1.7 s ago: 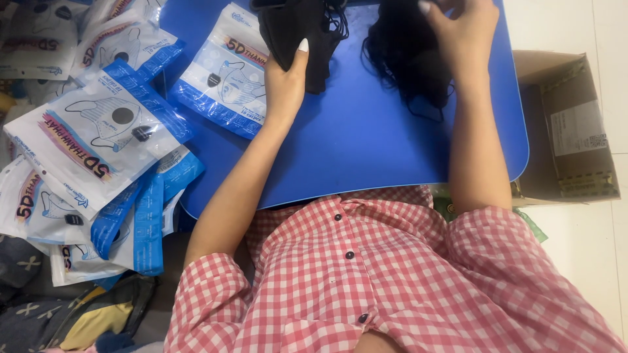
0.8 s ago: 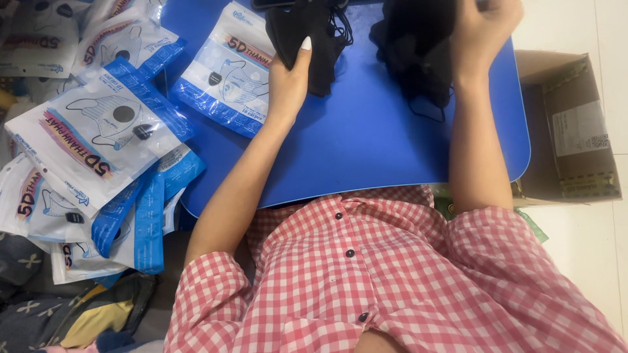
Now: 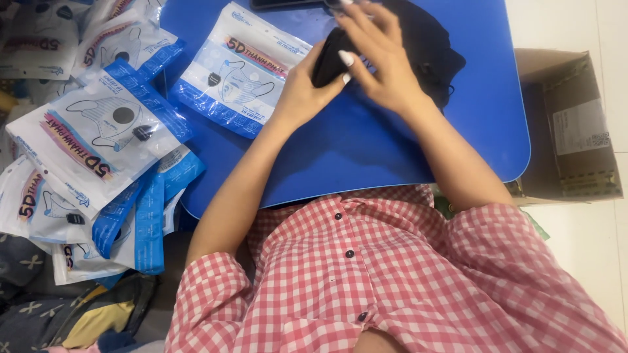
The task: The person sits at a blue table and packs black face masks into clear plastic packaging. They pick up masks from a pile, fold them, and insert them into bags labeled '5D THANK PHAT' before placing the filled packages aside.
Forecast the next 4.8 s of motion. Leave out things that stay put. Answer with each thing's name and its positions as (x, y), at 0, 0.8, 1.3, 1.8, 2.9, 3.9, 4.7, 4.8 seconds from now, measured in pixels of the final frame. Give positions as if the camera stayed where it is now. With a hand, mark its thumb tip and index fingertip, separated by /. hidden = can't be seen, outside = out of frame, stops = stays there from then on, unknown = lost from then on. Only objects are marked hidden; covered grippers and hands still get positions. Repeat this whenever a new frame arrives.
stack of black face masks: (334, 57) (342, 67) (320, 47) (350, 39) (401, 31) (382, 40) (377, 42) (377, 41)
white and blue 5D mask bag: (241, 71) (241, 71) (241, 71) (241, 71) (265, 76) (254, 65) (254, 59) (254, 57)
left hand: (346, 75)/(337, 38) (339, 85)/(343, 48) (308, 41)/(293, 17) (343, 72)/(334, 29) outside/(251, 8) (306, 73)/(290, 58) (306, 76)/(297, 74) (310, 75)/(292, 69)
right hand: (346, 54)/(341, 17) (326, 77)/(334, 51) (326, 84)/(332, 26) (343, 62)/(340, 35) (409, 19)/(391, 1) (383, 30)/(367, 19) (378, 33)/(364, 21) (378, 32)/(362, 22)

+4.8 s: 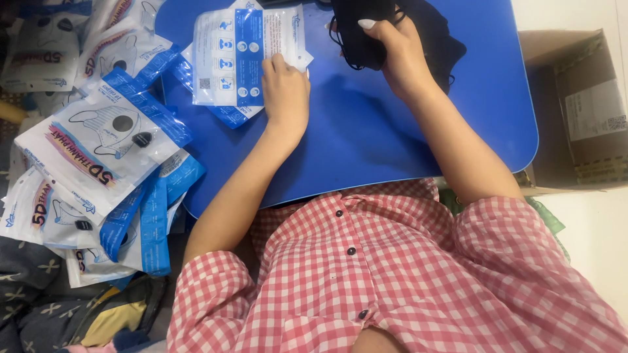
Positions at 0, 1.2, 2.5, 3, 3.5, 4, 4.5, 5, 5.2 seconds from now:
stack of black face masks: (363, 34) (328, 51) hidden hidden hidden hidden hidden hidden hidden
white and blue 5D mask bag: (245, 57) (246, 36) (278, 82) (266, 133) stops
loose pile of black face masks: (438, 47) (438, 47) (438, 47) (407, 41) (397, 43) (378, 62) (378, 47) (373, 62) (396, 64)
stack of black face masks: hidden hidden hidden hidden hidden (347, 13) (296, 40) (299, 42) (300, 21)
left hand: (303, 71)/(285, 66) (287, 42)/(291, 35) (239, 45)/(246, 37) (317, 44)/(327, 21) (310, 52)/(321, 41) (321, 50)/(321, 29) (295, 41)/(293, 41) (292, 36)/(298, 49) (293, 35)/(328, 58)
right hand: (363, 25)/(347, 15) (330, 63)/(323, 35) unknown

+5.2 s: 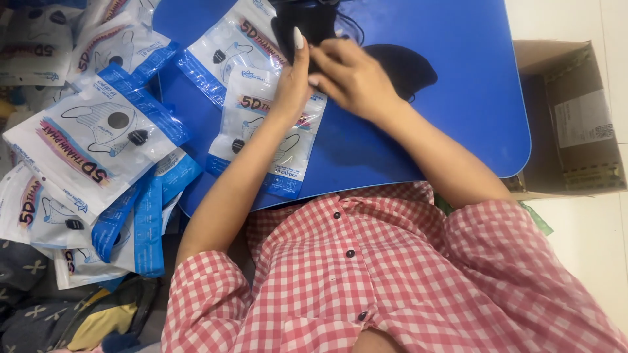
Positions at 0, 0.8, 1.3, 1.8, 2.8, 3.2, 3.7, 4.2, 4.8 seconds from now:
loose pile of black face masks: (400, 69) (373, 41) hidden hidden hidden hidden hidden hidden hidden
stack of black face masks: (306, 24) (291, 38) (302, 39) (295, 34) (307, 38) (307, 44) stops
black strap with buckles: hidden hidden hidden hidden hidden hidden (572, 73) (413, 58) hidden
left hand: (300, 37)/(332, 61) (286, 37)/(281, 50) (290, 30)/(304, 34) (294, 39)/(294, 32) (311, 44)/(288, 42) (310, 44)/(298, 39) (305, 46)/(293, 43) (301, 45)/(293, 54) (303, 47)/(285, 56)
right hand: (311, 79)/(311, 49) (393, 30)/(407, 33) (339, 55)/(326, 36) (592, 52)/(592, 59) (511, 167)/(512, 163) (528, 152)/(531, 136) (573, 79)/(553, 43) (417, 33)/(424, 47) unknown

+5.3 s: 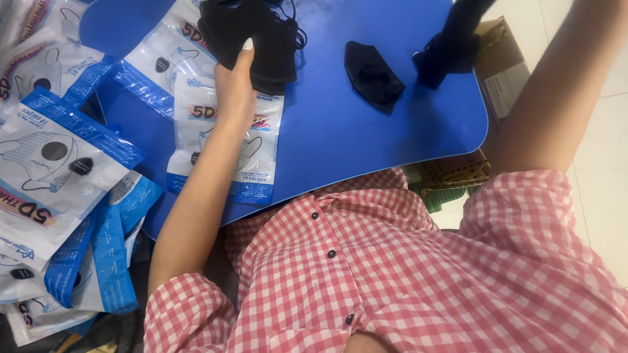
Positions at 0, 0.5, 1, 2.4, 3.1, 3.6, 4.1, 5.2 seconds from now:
stack of black face masks: (250, 41) (252, 42) (250, 42) (251, 40) (257, 40) (260, 43) (258, 45) (222, 46)
bunch of black face masks: hidden hidden hidden hidden hidden hidden (492, 76) (298, 77)
open cardboard box: (498, 93) (498, 93) (498, 93) (498, 93) (502, 91) (505, 94) (501, 111) (501, 111)
left hand: (250, 43)/(234, 53) (251, 44)/(236, 54) (251, 44)/(238, 52) (236, 35)/(247, 28) (240, 34)/(253, 30) (245, 38)/(253, 31) (243, 37)/(251, 30) (203, 39)/(223, 46)

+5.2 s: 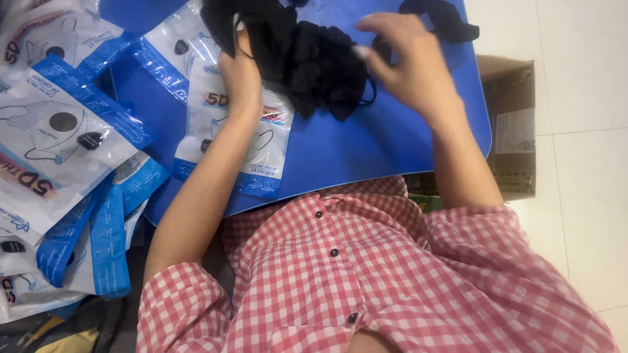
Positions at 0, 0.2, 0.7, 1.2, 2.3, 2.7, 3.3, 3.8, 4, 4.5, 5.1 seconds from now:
stack of black face masks: (253, 31) (257, 33) (240, 30) (255, 35) (266, 35) (256, 35) (253, 35) (261, 38) (270, 39) (252, 35) (254, 36)
bunch of black face masks: (327, 71) (323, 75) (334, 52) (331, 62) (323, 75) stops
left hand: (239, 21)/(252, 32) (239, 22)/(261, 33) (218, 21)/(235, 19) (236, 22)/(247, 24) (251, 31)/(261, 31) (246, 24)/(246, 14) (237, 25)/(229, 38) (249, 26)/(249, 40) (249, 26)/(265, 48) (238, 26)/(224, 44) (244, 28)/(226, 43)
right hand: (362, 51)/(360, 27) (305, 108)/(312, 29) (363, 23)/outside (334, 71)/(333, 42) (313, 53)/(295, 17) (281, 65)/(269, 43) (348, 59)/(339, 32) (395, 4)/outside (301, 51)/(292, 36) (339, 56)/(339, 17) (350, 49)/(352, 19)

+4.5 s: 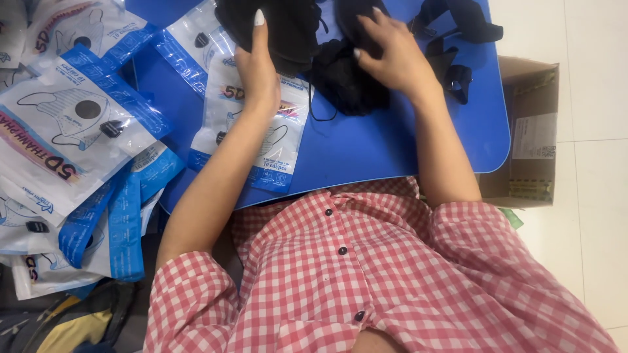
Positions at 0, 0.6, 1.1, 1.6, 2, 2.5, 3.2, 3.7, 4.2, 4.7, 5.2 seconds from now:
stack of black face masks: (273, 31) (275, 32) (276, 33) (276, 34) (276, 35) (278, 34) (258, 30) (259, 28) (265, 28) (313, 43) (274, 29)
bunch of black face masks: (349, 75) (349, 75) (349, 75) (349, 75) (349, 75) (349, 75) (349, 75) (365, 43) (350, 65) (368, 82) (357, 60)
left hand: (260, 21)/(244, 40) (266, 24)/(246, 39) (266, 24)/(250, 39) (268, 24)/(249, 40) (268, 24)/(246, 40) (269, 25)/(249, 40) (250, 22)/(241, 33) (251, 23)/(240, 36) (255, 23)/(246, 38) (285, 22)/(297, 18) (273, 22)/(249, 26)
right hand: (359, 55)/(360, 14) (370, 47)/(374, 17) (380, 42)/(353, 29) (364, 47)/(368, 19) (362, 50)/(372, 15) outside/(425, 22) (338, 108)/(324, 69) outside (359, 52)/(361, 38) (350, 19)/(359, 19) (363, 45)/(371, 35)

